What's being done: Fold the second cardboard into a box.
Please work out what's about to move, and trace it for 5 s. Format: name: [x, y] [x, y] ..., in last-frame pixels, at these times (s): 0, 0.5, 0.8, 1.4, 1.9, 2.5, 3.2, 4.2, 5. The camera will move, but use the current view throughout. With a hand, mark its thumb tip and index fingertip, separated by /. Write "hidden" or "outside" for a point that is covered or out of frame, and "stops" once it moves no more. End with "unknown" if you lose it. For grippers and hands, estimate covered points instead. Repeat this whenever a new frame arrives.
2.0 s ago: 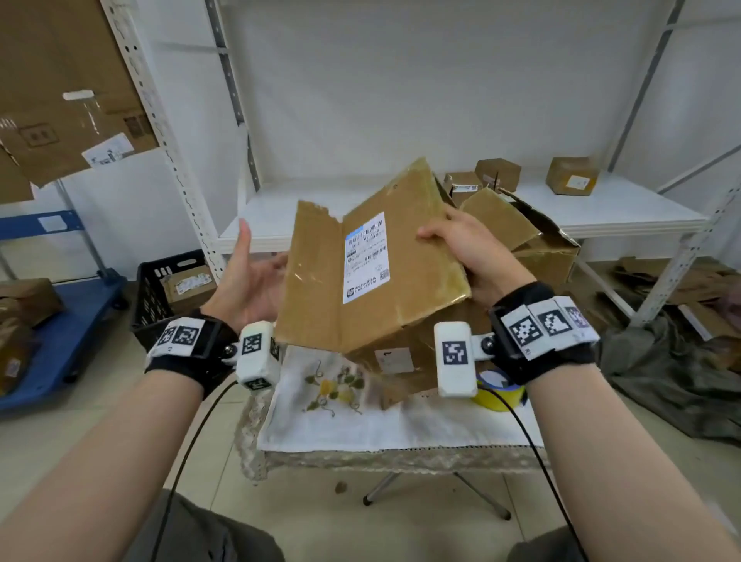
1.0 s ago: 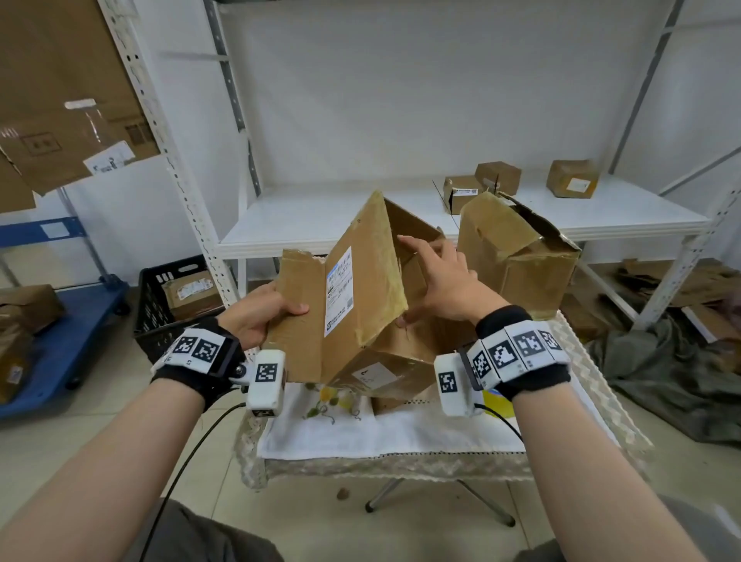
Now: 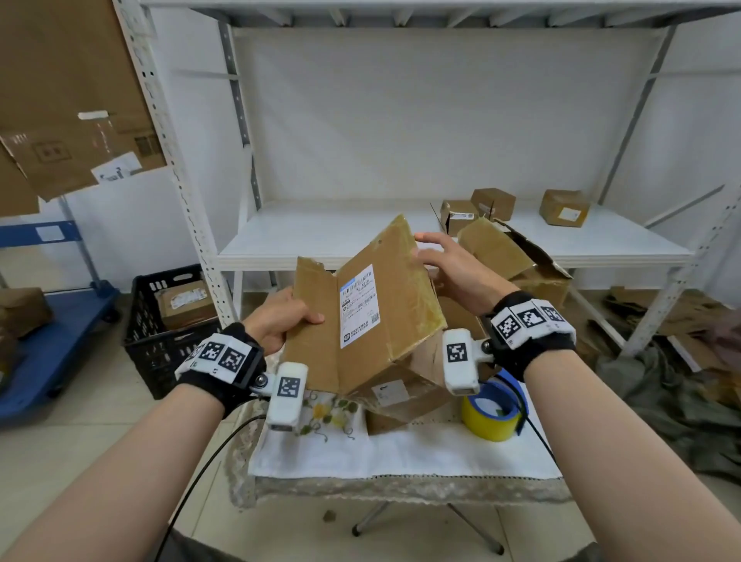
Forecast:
brown cardboard box with white labels: [373, 327] [388, 331] [383, 330] [362, 331] [357, 329] [366, 336] [372, 293] [377, 355] [387, 361]
left hand: [321, 321]/[324, 300] [332, 321]/[335, 301] [327, 323]/[330, 303] [306, 328]/[309, 308] [307, 328]/[306, 310] [315, 327]/[316, 312] [340, 238]/[358, 250] [448, 313]/[455, 328] [392, 386]/[385, 296]
right hand: [412, 247]/[407, 247] [434, 267]/[431, 298] [424, 263]/[427, 298] [404, 354]/[405, 261] [386, 312]/[377, 299] [388, 291]/[410, 255] [410, 288]/[399, 293] [428, 286]/[422, 297] [441, 340]/[435, 333]

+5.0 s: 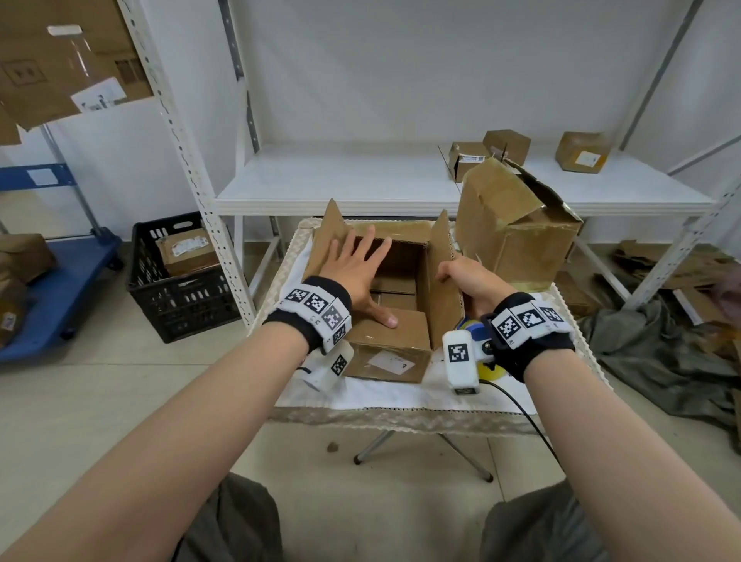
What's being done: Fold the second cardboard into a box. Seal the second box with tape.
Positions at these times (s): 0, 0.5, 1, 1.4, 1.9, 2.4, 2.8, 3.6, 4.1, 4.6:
brown cardboard box with white labels: [388, 301] [385, 309] [372, 307] [375, 308] [376, 307] [380, 308] [380, 313] [383, 312] [379, 310] [383, 306]
blue tape dispenser with yellow roll: [483, 348] [483, 348] [483, 348] [483, 348] [483, 348] [483, 348] [483, 348] [482, 334] [414, 230] [382, 232]
left hand: [393, 325]/[388, 237] [391, 334]/[372, 264] [386, 327]/[367, 258] [378, 322]/[365, 260] [332, 261]/[324, 214] [397, 315]/[387, 263] [403, 318]/[388, 266] [405, 322]/[389, 266] [405, 319]/[389, 263] [370, 225]/[371, 240]
right hand: [444, 281]/[438, 274] [439, 283]/[436, 277] [404, 259]/[404, 238] [386, 295]/[398, 267] [386, 293]/[402, 260] [391, 293]/[401, 266] [392, 292]/[395, 267] [502, 338]/[510, 331] [440, 265]/[441, 211] [437, 274]/[423, 228]

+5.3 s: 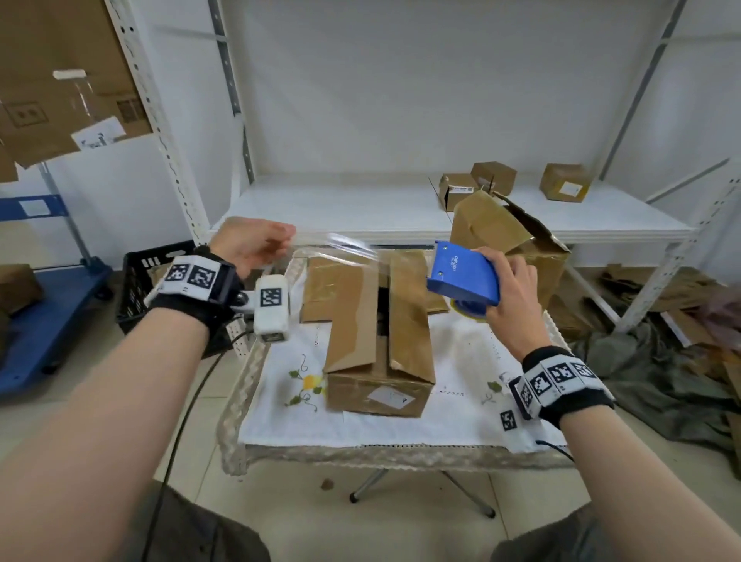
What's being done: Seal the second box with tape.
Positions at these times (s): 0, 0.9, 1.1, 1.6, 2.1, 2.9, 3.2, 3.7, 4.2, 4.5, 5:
blue tape dispenser with yellow roll: [464, 279] [483, 313] [485, 312] [489, 331] [496, 346] stops
strip of clear tape: [353, 248] [361, 230] [386, 217] [434, 219] hidden hidden hidden [385, 231] [382, 281] [378, 288] [376, 291]
left hand: [295, 233]/[292, 231] [285, 158]/[278, 154] [349, 143]/[347, 138] [409, 119]/[393, 103] [446, 118]/[410, 80] [425, 97]/[393, 58] [407, 85]/[381, 43] [394, 122]/[382, 101] [381, 203]/[386, 186] [383, 222]/[381, 199] [381, 235]/[380, 212]
right hand: [479, 297]/[477, 253] [473, 333]/[488, 287] [477, 330]/[499, 294] [473, 316]/[498, 315] [471, 320]/[478, 308] [421, 320]/[418, 292] [392, 324]/[388, 285] [381, 347]/[375, 311] [380, 361]/[403, 296] [375, 359]/[411, 296] [368, 364]/[405, 292]

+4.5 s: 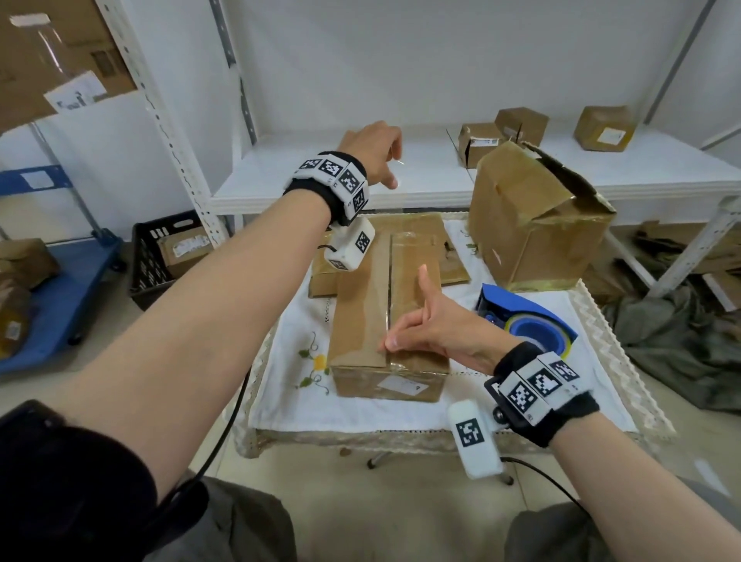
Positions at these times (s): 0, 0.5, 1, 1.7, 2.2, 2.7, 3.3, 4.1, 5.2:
strip of clear tape: [391, 261] [389, 264] [393, 283] [392, 290] [392, 287] [392, 290] [390, 295] [388, 300] [389, 309]
left hand: [396, 184]/[393, 157] [393, 200]/[392, 172] [398, 222]/[398, 198] [390, 230]/[395, 216] [395, 234]/[398, 214] [397, 230]/[382, 238] [387, 260]/[397, 251] [382, 279]/[395, 266] [404, 287]/[395, 268]
right hand: [389, 343]/[429, 269] [382, 348]/[422, 265] [383, 361]/[411, 266] [386, 363]/[403, 268] [386, 360]/[401, 268] [383, 361]/[404, 268] [383, 362]/[400, 268] [379, 354]/[399, 273] [383, 366]/[417, 296]

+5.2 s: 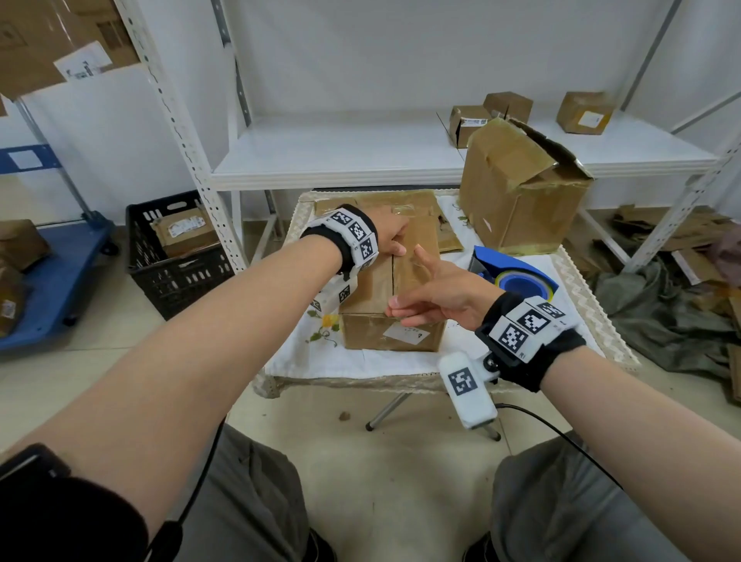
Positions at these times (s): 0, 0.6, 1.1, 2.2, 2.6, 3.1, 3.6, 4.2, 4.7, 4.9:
strip of clear tape: [393, 264] [393, 264] [394, 291] hidden hidden [390, 300] [396, 294] hidden hidden hidden
left hand: [404, 247]/[396, 231] [404, 282]/[396, 235] [398, 280]/[396, 250] [400, 293]/[389, 266] [398, 288]/[398, 273] [401, 284]/[398, 271] [397, 283]/[396, 271] [400, 284]/[395, 269] [401, 286]/[391, 272] [406, 292]/[396, 274]
right hand: [391, 305]/[418, 250] [392, 305]/[419, 254] [397, 302]/[422, 257] [403, 304]/[409, 263] [399, 303]/[432, 246] [397, 309]/[425, 245] [399, 315]/[419, 253] [403, 310]/[429, 246] [404, 315]/[426, 264] [407, 318]/[429, 266]

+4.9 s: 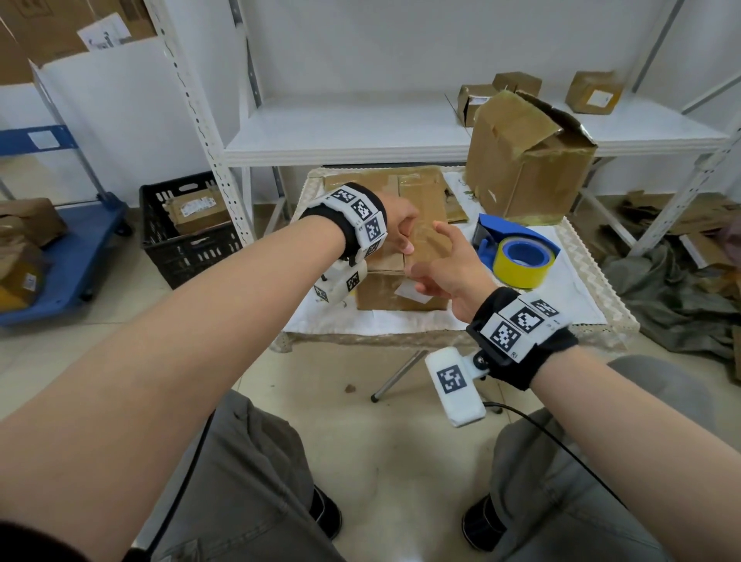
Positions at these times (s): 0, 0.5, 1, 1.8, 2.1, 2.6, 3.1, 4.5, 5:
brown cardboard box with white labels: [401, 251] [399, 253] [403, 253] [401, 252] [401, 252] [401, 245] [401, 247] [402, 243] [415, 208]
strip of clear tape: hidden hidden hidden hidden hidden [400, 230] [401, 231] [402, 229] [418, 195]
left hand: [412, 251]/[402, 233] [407, 252]/[406, 233] [406, 276]/[413, 257] [405, 286]/[413, 253] [419, 288]/[414, 254] [390, 215]/[392, 193] [409, 192]/[409, 181] [380, 175]/[363, 200] [390, 187]/[385, 207]
right hand: [412, 272]/[434, 224] [406, 273]/[431, 225] [411, 282]/[429, 235] [405, 280]/[423, 236] [414, 286]/[416, 207] [399, 270]/[401, 189] [403, 276]/[392, 202] [433, 210]/[452, 227] [435, 196]/[429, 216]

